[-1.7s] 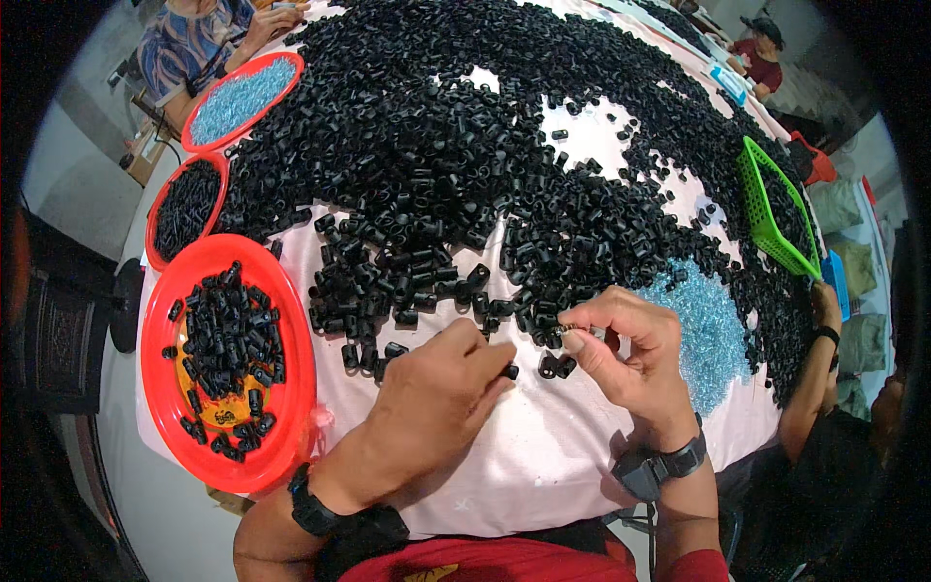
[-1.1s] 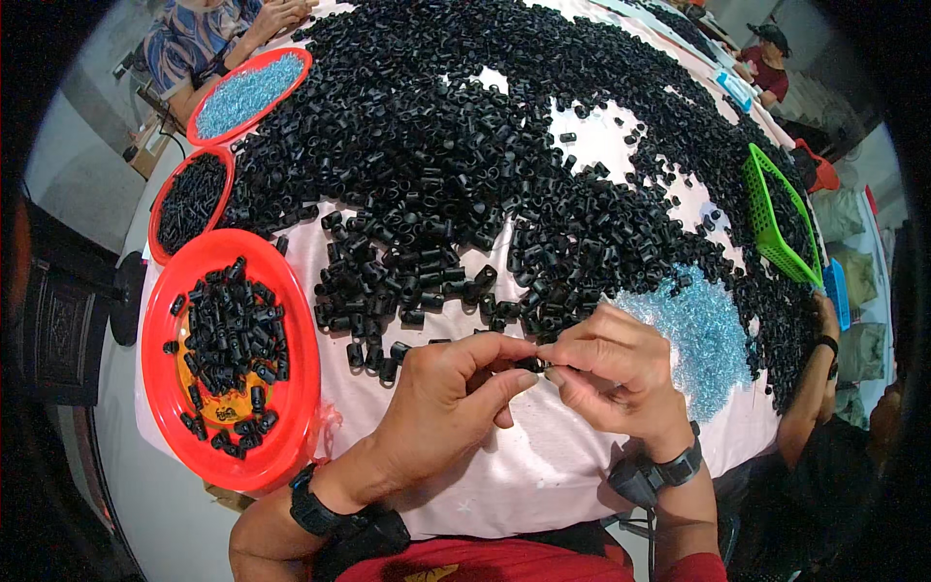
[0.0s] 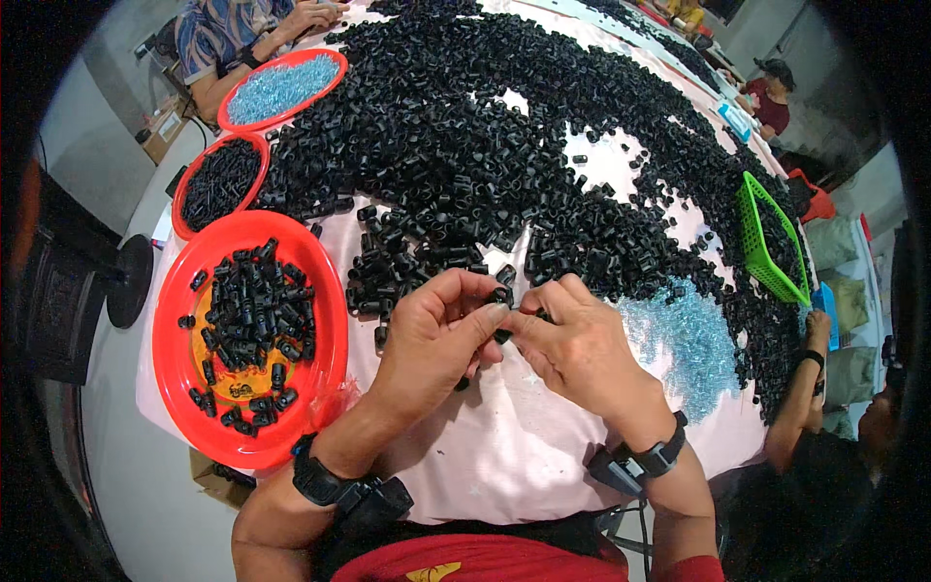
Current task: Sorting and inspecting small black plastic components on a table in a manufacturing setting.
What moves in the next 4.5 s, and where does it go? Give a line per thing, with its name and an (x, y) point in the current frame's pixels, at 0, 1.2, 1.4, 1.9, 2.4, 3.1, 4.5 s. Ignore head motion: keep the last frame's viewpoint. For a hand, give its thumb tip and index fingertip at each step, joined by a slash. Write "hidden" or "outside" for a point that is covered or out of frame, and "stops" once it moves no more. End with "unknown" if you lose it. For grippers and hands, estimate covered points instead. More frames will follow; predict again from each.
small black plastic cap: (499, 298) (532, 330) (533, 330) (533, 335) (534, 348) (539, 337) (541, 336)
left hand: (502, 307)/(499, 293) (531, 345)/(532, 326) (532, 346)/(533, 328) (530, 346)/(531, 335) (526, 356)/(527, 345) (536, 348)/(537, 336) (534, 341)/(539, 327)
right hand: (526, 337)/(514, 320) (551, 334)/(543, 311) (555, 336)/(549, 315) (552, 340)/(547, 324) (553, 353)/(550, 336) (554, 345)/(550, 328) (562, 341)/(553, 322)

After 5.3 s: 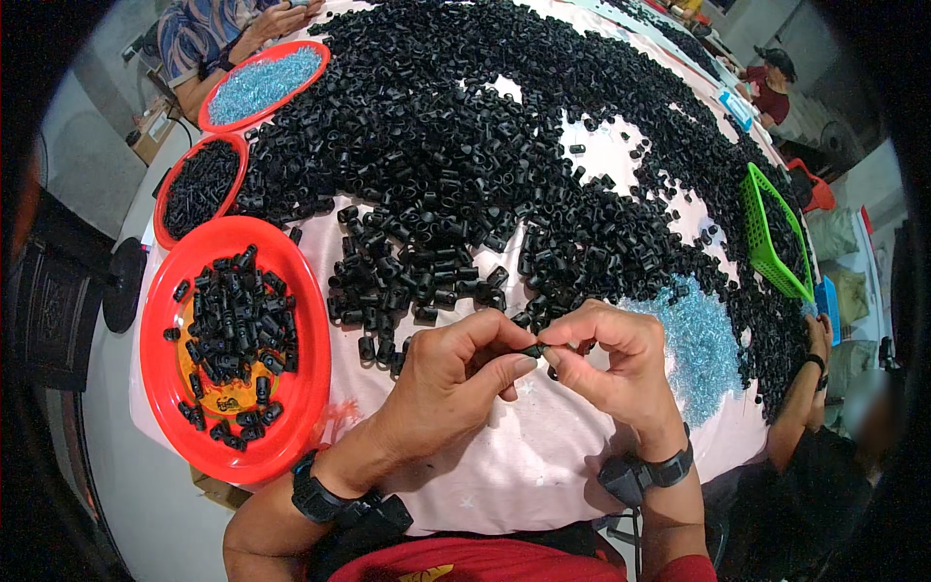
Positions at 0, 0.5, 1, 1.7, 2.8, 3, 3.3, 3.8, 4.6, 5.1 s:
small black plastic cap: (532, 351) (530, 361) (527, 331) (534, 337) (544, 352) (554, 346) (559, 344) (555, 351) hidden hidden
left hand: (530, 361)/(530, 348) (518, 366)/(521, 359) (524, 338)/(524, 332) (528, 338)/(535, 343) (527, 338)/(550, 365) (520, 331)/(544, 351) (506, 320)/(530, 327) (505, 321)/(523, 327) (239, 293)/(308, 285) (532, 546)/(590, 510)
right hand: (555, 356)/(549, 339) (550, 366)/(548, 354) (540, 359)/(539, 324) (521, 368)/(525, 308) (527, 365)/(536, 326) (530, 358)/(543, 316) (534, 359)/(548, 317) (528, 366)/(544, 324) (555, 347)/(559, 337) (560, 333)/(565, 329)

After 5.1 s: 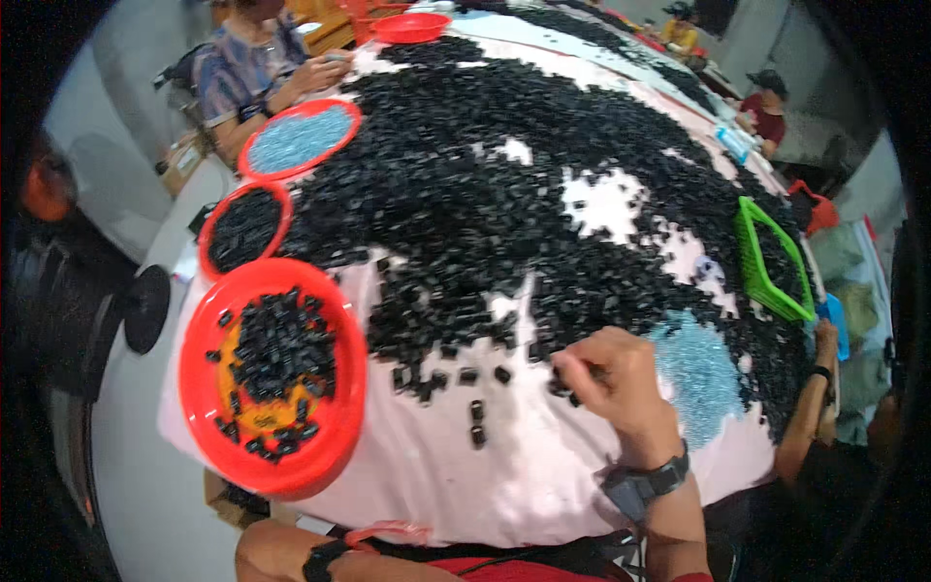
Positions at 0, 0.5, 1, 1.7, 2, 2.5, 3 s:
small black plastic cap: hidden hidden (546, 356) (511, 379) (522, 383) (538, 374) (545, 374)
left hand: (521, 508)/(580, 500) (511, 473)/(521, 470) (543, 396)/(557, 362) (506, 385)/(515, 364) (514, 390)/(523, 366) (534, 370)/(538, 352) (538, 373)/(547, 358)
right hand: (563, 361)/(568, 358) (598, 376)/(603, 376) (617, 376)/(624, 377) (589, 383)/(585, 375) (572, 375)/(567, 363) (570, 379)/(567, 365) (565, 390)/(559, 374)

